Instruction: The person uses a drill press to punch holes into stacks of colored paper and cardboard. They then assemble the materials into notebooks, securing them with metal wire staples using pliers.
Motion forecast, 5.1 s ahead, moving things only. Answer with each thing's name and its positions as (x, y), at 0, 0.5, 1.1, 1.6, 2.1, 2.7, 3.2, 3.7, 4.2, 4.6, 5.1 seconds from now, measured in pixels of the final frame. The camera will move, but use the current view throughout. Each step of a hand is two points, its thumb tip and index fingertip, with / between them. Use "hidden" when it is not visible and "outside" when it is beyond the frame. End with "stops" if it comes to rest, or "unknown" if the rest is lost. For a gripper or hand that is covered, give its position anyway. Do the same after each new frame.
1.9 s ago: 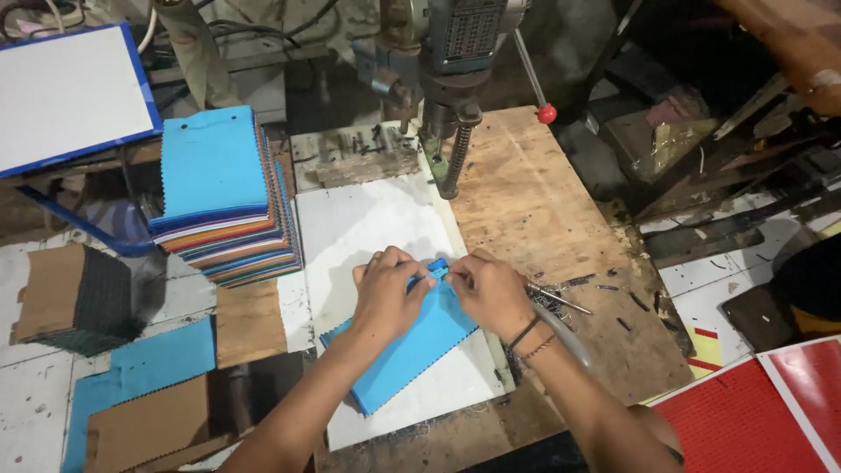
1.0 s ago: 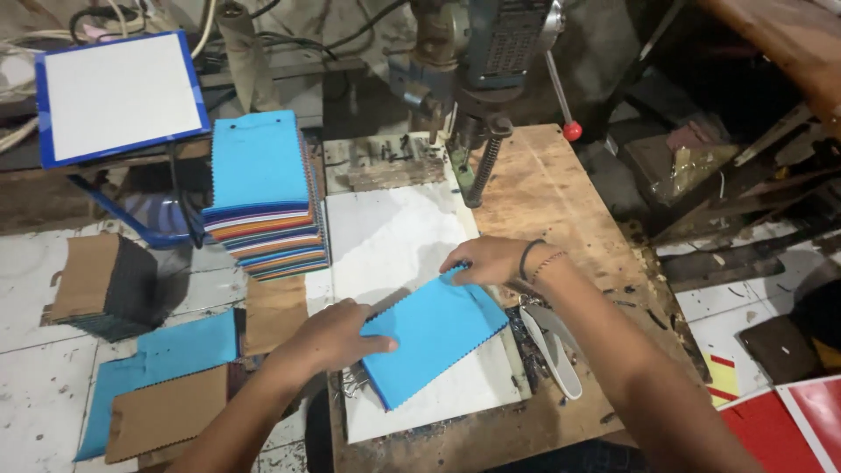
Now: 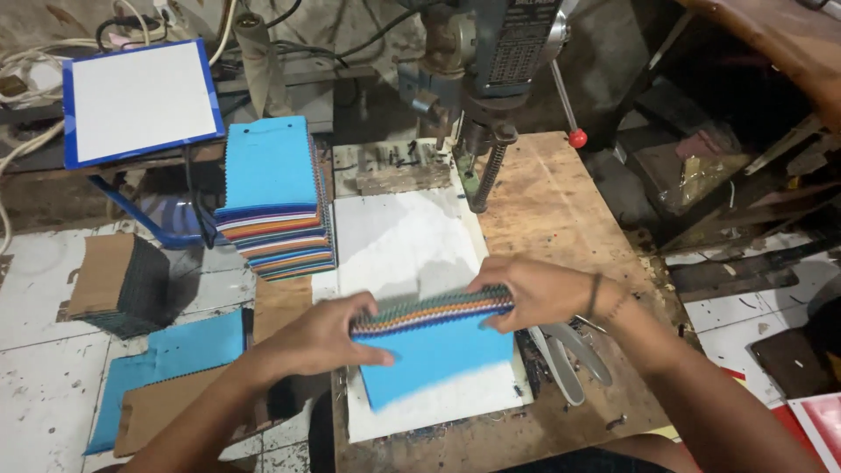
swatch stack with blue and green faces: (434, 344) (420, 339) (424, 349) (417, 351) (409, 357) (439, 279) (434, 221) (423, 208) (425, 205) stops
left hand: (388, 362)/(370, 330) (343, 394)/(370, 376) (359, 391)/(345, 388) (332, 349)/(313, 340) (344, 347)/(326, 355) (393, 269)/(372, 284) (397, 207)/(377, 220) (389, 178)/(358, 194) (417, 243)/(398, 199) (407, 238)/(394, 199) (409, 240)/(398, 201)
right hand: (490, 324)/(472, 299) (493, 366)/(463, 356) (464, 316)/(488, 302) (458, 321)/(476, 294) (449, 323)/(467, 294) (478, 247)/(494, 234) (473, 202)/(478, 201) (475, 194)/(480, 198) (488, 192)/(480, 192) (485, 190)/(478, 190) (484, 185)/(479, 188)

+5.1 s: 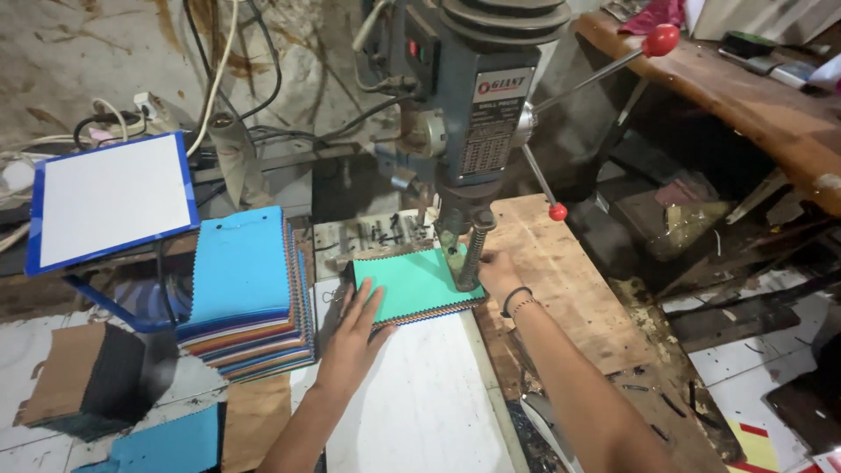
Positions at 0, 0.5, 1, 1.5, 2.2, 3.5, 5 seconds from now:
drill press feed handle with red knobs: (555, 100) (555, 100) (555, 100) (555, 100) (555, 100) (573, 80) (554, 120)
left hand: (394, 329)/(381, 287) (405, 332)/(385, 286) (401, 330)/(369, 280) stops
right hand: (470, 261)/(465, 263) (472, 267)/(467, 269) (466, 266)/(467, 266) (457, 252)/(451, 245) (600, 97)/(573, 118) outside (570, 108)/(610, 140)

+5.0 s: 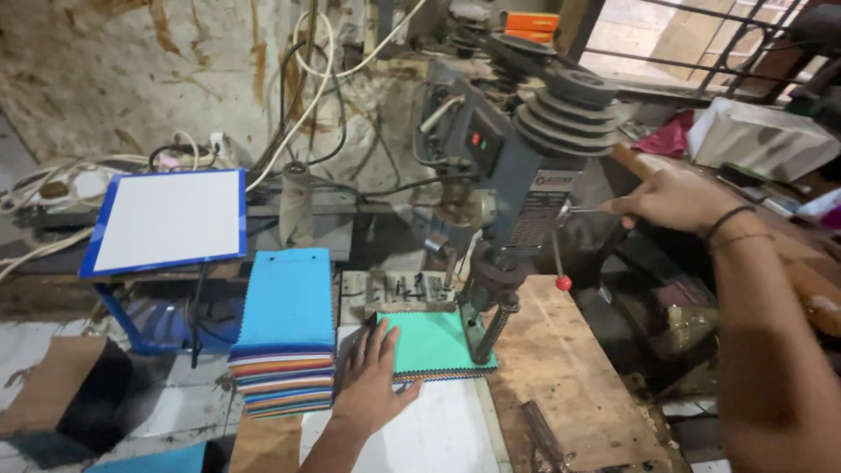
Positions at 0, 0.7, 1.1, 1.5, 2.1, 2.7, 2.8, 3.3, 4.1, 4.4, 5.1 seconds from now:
drill press feed handle with red knobs: (591, 212) (593, 216) (593, 218) (593, 221) (591, 223) (590, 227) (591, 227) (589, 229) (596, 236) (594, 241) (593, 244)
right hand: (605, 204)/(635, 234) (634, 202)/(631, 241) (632, 209)/(645, 246) (635, 213)/(657, 247) (632, 217)/(652, 256) (632, 223)/(642, 264) (632, 223)/(646, 265) (630, 226)/(642, 269) (592, 244)/(624, 282) (590, 247)/(626, 286) (590, 248)/(626, 289)

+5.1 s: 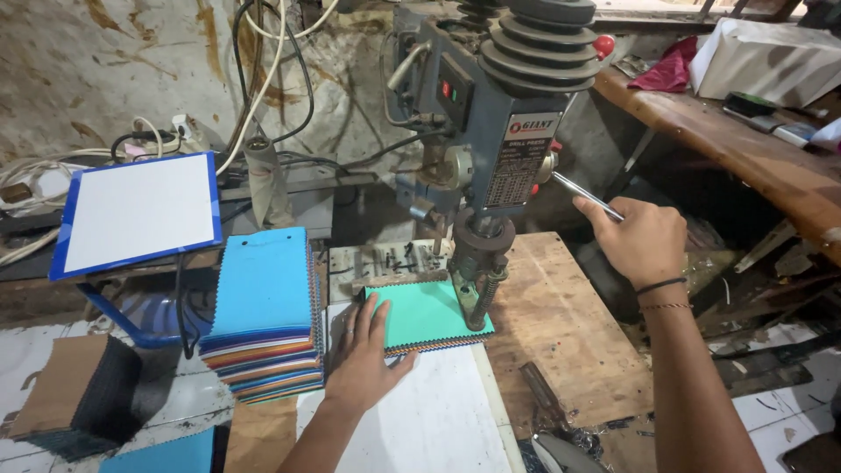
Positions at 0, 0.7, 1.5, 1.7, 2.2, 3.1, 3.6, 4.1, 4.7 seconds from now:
drill press feed handle with red knobs: (586, 194) (584, 198) (582, 200) (581, 201) (580, 202) (577, 201) stops
right hand: (582, 200)/(624, 240) (580, 202)/(613, 240) (578, 206)/(611, 247) (578, 206)/(611, 246) (580, 208)/(606, 247) (575, 209)/(583, 248) (573, 210)/(589, 243) stops

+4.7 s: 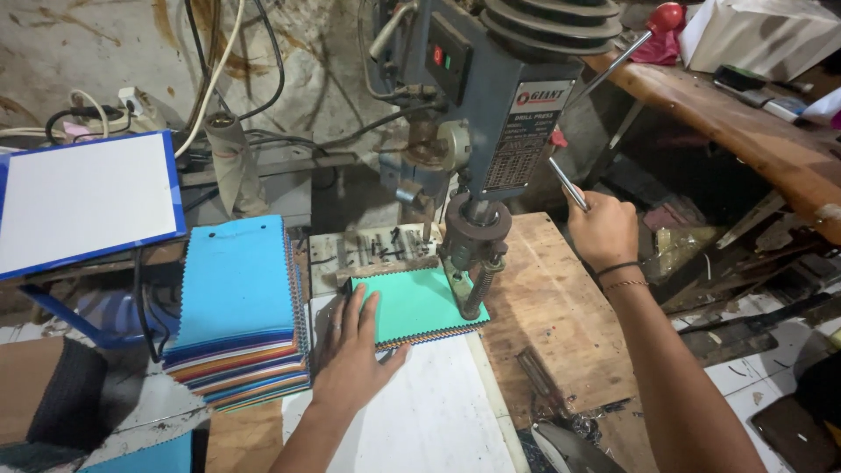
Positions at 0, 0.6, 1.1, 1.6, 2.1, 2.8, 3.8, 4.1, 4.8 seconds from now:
drill press feed handle with red knobs: (568, 183) (566, 185) (566, 186) (563, 187) (561, 186) (557, 188) stops
right hand: (569, 190)/(590, 228) (567, 187)/(587, 227) (565, 188)/(582, 226) (565, 187)/(581, 227) (563, 188)/(577, 226) (562, 187)/(575, 225) (554, 184)/(570, 223) (553, 183)/(567, 223) (554, 186)/(562, 219)

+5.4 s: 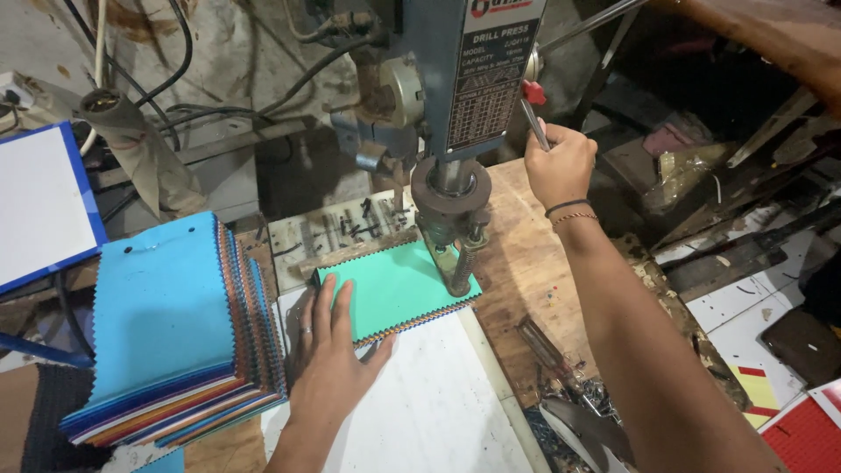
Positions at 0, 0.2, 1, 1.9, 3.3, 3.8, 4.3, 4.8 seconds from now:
swatch stack with blue and green faces: (396, 289) (396, 288) (395, 288) (395, 289) (395, 285) (404, 302) (414, 349) outside
drill press feed handle with red knobs: (535, 125) (535, 126) (531, 124) (530, 123) (559, 26) stops
left hand: (391, 338)/(349, 283) (391, 337)/(348, 283) (389, 336)/(349, 283) (389, 336)/(347, 284) (324, 272)/(292, 269) (348, 306)/(329, 305) (370, 365)/(341, 369) outside/(353, 468)
right hand: (537, 120)/(549, 164) (536, 119)/(547, 164) (529, 118)/(538, 158) (518, 121)/(527, 151) (476, 257)/(475, 260) (463, 271)/(465, 265) (469, 289)/(464, 285) (463, 410)/(461, 403)

